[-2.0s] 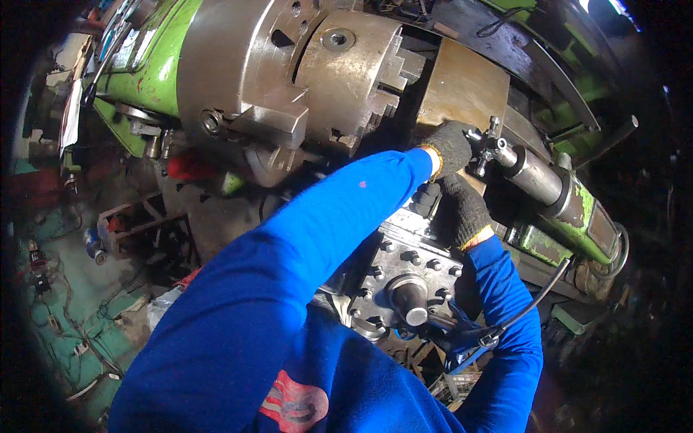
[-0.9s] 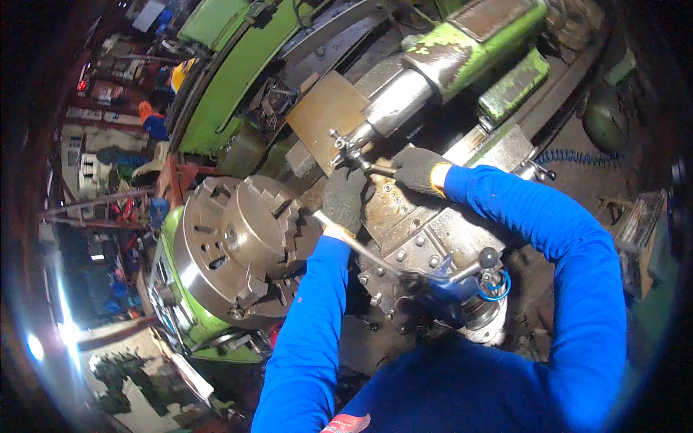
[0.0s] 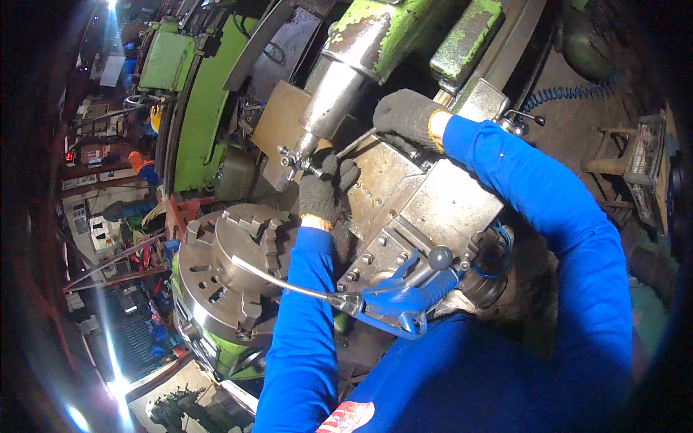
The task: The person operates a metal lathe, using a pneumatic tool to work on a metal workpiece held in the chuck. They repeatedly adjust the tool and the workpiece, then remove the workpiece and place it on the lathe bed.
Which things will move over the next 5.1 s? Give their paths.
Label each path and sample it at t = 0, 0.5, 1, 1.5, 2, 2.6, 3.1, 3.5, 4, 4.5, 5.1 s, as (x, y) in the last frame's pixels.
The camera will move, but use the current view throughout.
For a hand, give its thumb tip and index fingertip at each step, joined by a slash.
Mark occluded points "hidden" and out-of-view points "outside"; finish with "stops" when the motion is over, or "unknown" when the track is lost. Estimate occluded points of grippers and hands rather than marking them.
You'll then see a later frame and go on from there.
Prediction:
L-shaped metal hex key: (360, 142) (355, 127) (355, 127) (350, 131) (351, 132) (357, 154) (357, 148) (355, 140) (356, 141) (361, 136) (362, 136)
left hand: (332, 160)/(335, 157) (337, 160)/(333, 151) (338, 159)/(335, 154) (346, 164)/(335, 150) (340, 162)/(334, 155) (339, 165)/(336, 158) (332, 161)/(328, 152) (328, 157)/(328, 151) (331, 159)/(328, 152) (329, 171)/(329, 161) (335, 164)/(332, 156)
right hand: (382, 131)/(382, 129) (367, 101)/(370, 111) (365, 100)/(362, 110) (364, 107)/(376, 112) (363, 102)/(365, 112) (374, 141)/(380, 156) (380, 143)/(385, 139) (376, 136)/(375, 130) (378, 127)/(384, 127) (390, 126)/(390, 123) (381, 124)/(384, 122)

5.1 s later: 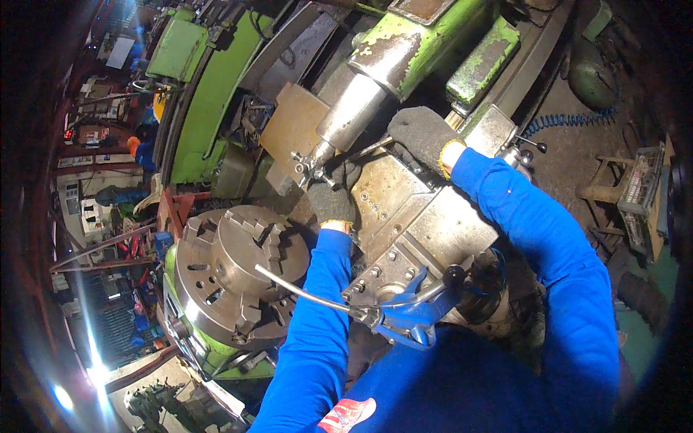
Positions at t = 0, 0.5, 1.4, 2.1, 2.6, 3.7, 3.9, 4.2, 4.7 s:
L-shaped metal hex key: (372, 147) (367, 142) (369, 158) (371, 149) (369, 147) (405, 134) (381, 136) (337, 134) (342, 124)
left hand: (342, 172)/(340, 164) (346, 179)/(340, 174) (339, 169)/(333, 158) (323, 167)/(332, 163) (352, 178)/(346, 171) (330, 233)/(321, 212) (328, 264)/(323, 246) (300, 337)/(290, 326) (318, 333)/(302, 322)
right hand: (394, 137)/(396, 136) (387, 139)/(393, 144) (399, 150)/(398, 150) (399, 147)/(395, 139) (397, 141)/(406, 144) (427, 164)/(417, 143) (394, 153)/(394, 144) (344, 147)/(353, 136) (348, 137)/(356, 118)

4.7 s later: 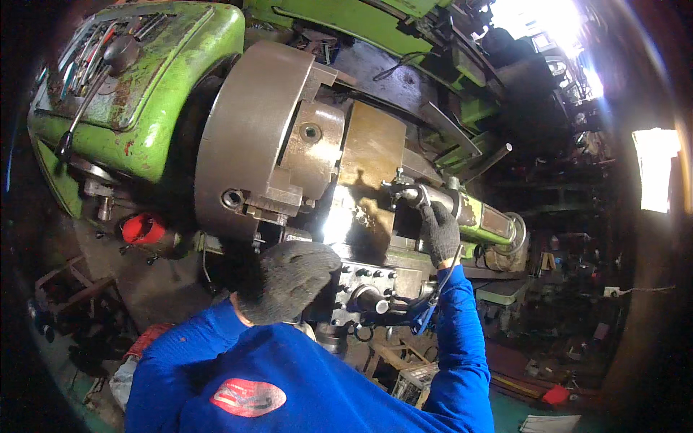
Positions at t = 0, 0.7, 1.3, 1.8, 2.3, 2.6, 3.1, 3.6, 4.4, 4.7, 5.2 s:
L-shaped metal hex key: (426, 198) (418, 194) (420, 188) (432, 176) (476, 230) (461, 308) (486, 236) (416, 168) (403, 178) (407, 180) (415, 181)
left hand: (322, 278)/(334, 261) (410, 192)/(411, 185) (407, 194)/(405, 190) (374, 224)/(380, 201) (305, 249)/(319, 225) (304, 260)/(316, 240) (244, 174)/(211, 118) (262, 179)/(231, 122) (276, 186)/(235, 129) (276, 190)/(238, 132) (279, 192)/(246, 136)
right hand: (425, 208)/(428, 204) (419, 205)/(422, 189) (417, 194)/(420, 173) (430, 186)/(431, 169) (476, 235)/(474, 227) (506, 283)/(501, 282) (499, 232)/(494, 228) (419, 167)/(416, 164) (402, 175)/(402, 171) (406, 173)/(409, 170) (410, 171)/(413, 169)

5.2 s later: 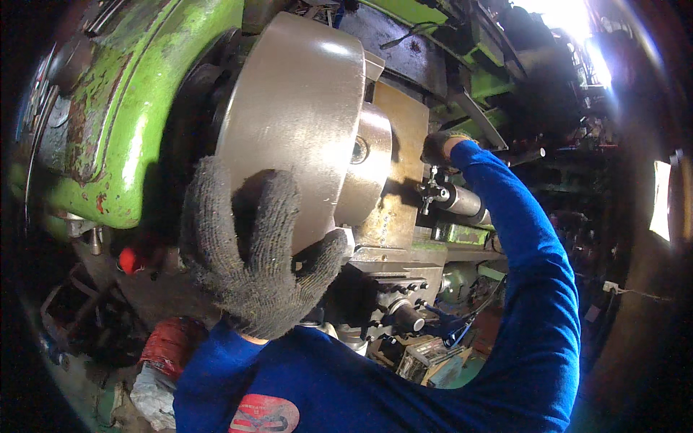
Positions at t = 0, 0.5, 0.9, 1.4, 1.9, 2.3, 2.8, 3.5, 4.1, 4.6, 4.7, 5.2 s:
L-shaped metal hex key: (434, 168) (453, 166) (471, 164) (495, 162) (496, 159) hidden hidden (488, 168) (439, 155) (449, 148) (443, 143) (427, 147)
left hand: (320, 235)/(274, 175) (325, 239)/(284, 179) (310, 238)/(262, 178) (315, 238)/(263, 182) (308, 241)/(270, 180) (317, 243)/(276, 181) (314, 240)/(268, 180) (310, 238)/(262, 175) (307, 239)/(254, 186) (459, 144)/(455, 128) (432, 136)/(431, 126) (403, 145)/(405, 142)
right hand: (429, 158)/(432, 155) (430, 166)/(431, 162) (421, 158)/(423, 157) (425, 161)/(426, 157) (428, 156)/(429, 151) (423, 162)/(421, 159) (421, 160)/(418, 155) (425, 153)/(441, 160) (454, 167)/(453, 162) (459, 158)/(456, 151) (454, 154)/(449, 146) (440, 158)/(434, 148)

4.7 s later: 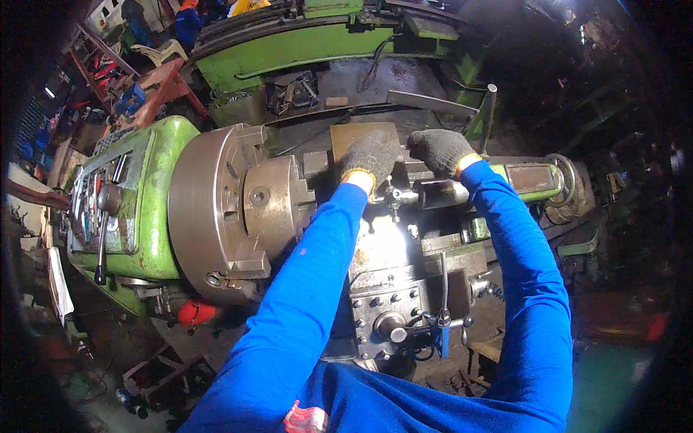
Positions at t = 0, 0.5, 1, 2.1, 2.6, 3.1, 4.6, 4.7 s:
L-shaped metal hex key: (405, 148) (403, 160) (405, 163) (409, 164) hidden hidden (413, 154) (416, 155)
left hand: (389, 149)/(388, 139) (379, 169)/(383, 165) (380, 163)/(379, 162) (397, 169)/(385, 164) (401, 164)/(394, 161) (399, 166)/(394, 162) (393, 175)/(389, 168) (389, 172)/(390, 165)
right hand: (420, 153)/(415, 148) (417, 163)/(412, 157) (423, 171)/(411, 164) (419, 171)/(407, 161) (406, 174)/(399, 166) (406, 173)/(405, 166) (430, 155)/(433, 144) (432, 153)/(434, 143)

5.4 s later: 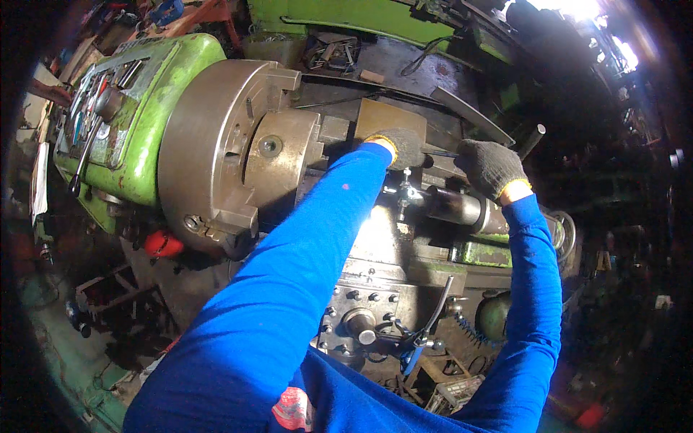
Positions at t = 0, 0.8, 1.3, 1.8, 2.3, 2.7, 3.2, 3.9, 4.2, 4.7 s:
L-shaped metal hex key: (442, 153) (424, 146) (436, 143) (444, 152) (441, 149) hidden hidden hidden hidden hidden
left hand: (418, 159)/(410, 154) (422, 167)/(415, 162) (427, 158)/(411, 164) (425, 159)/(409, 156) (412, 160)/(402, 156) (414, 164)/(405, 159) (400, 162)/(402, 153) (426, 156)/(431, 142) (449, 161)/(454, 143) (452, 147)/(454, 128)
right hand: (463, 163)/(467, 159) (438, 144)/(443, 140) (456, 142)/(456, 137) (469, 153)/(464, 153) (467, 147)/(464, 141) (430, 128)/(430, 123) (429, 136)/(432, 131) (432, 143)/(439, 142) (431, 131)/(441, 126) (431, 131)/(442, 123)

